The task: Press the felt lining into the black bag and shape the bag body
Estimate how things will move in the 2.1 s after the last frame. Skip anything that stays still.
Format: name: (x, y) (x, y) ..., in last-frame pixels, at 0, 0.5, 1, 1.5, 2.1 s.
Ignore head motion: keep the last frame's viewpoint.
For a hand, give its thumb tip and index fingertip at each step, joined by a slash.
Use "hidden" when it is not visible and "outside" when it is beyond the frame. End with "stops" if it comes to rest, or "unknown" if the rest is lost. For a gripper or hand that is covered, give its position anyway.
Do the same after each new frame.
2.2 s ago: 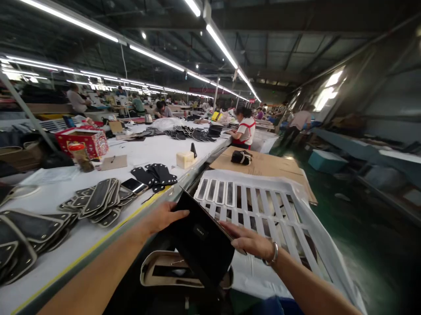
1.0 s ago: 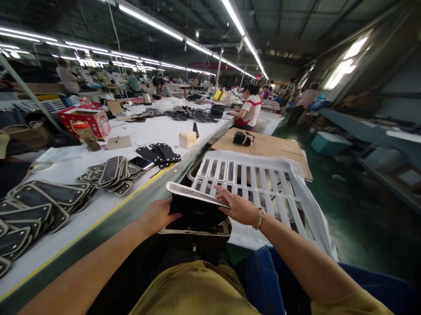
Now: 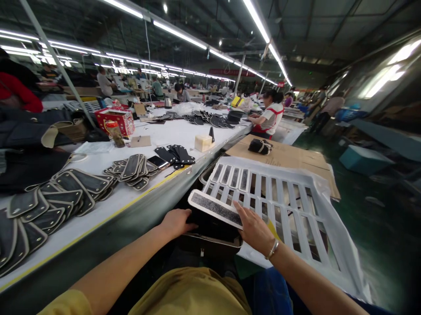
left hand: (196, 225)/(190, 219) (195, 208)/(197, 210) (200, 198)/(201, 203) (208, 212)/(208, 206) (200, 216)/(202, 208)
right hand: (243, 226)/(234, 202) (229, 226)/(224, 216) (232, 209)/(232, 221) (239, 216)/(228, 204) (234, 220)/(227, 203)

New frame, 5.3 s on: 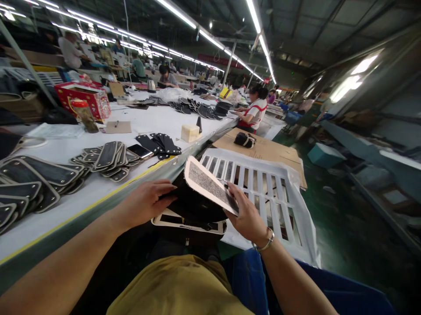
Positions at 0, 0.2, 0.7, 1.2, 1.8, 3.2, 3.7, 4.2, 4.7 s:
black lining insert with grey felt base: (205, 194) (197, 196) (193, 208) (187, 210) (183, 223) (180, 219) (185, 223) stops
left hand: (177, 196)/(179, 197) (171, 196)/(174, 196) (171, 217)/(171, 217) (166, 234)/(166, 227) (160, 235)/(165, 232) (162, 232)/(168, 226) (162, 232)/(168, 229) (163, 221)/(164, 214) (155, 222)/(155, 224)
right hand: (226, 209)/(227, 184) (217, 209)/(215, 188) (217, 220)/(212, 197) (213, 222)/(201, 201) (209, 235)/(197, 215) (204, 228)/(193, 212) (206, 239)/(193, 216) (201, 236)/(194, 215) (201, 237)/(194, 215)

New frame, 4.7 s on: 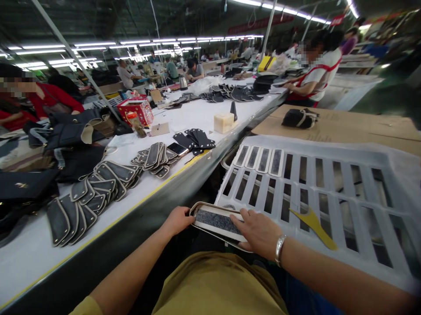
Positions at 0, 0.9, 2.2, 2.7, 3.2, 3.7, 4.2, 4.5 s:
left hand: (193, 219)/(193, 221) (192, 210)/(190, 218) (195, 207)/(194, 211) unknown
right hand: (242, 243)/(232, 217) (243, 237)/(231, 215) (244, 241)/(232, 218) (253, 247)/(243, 236) (247, 247)/(233, 224) (246, 238)/(230, 217) stops

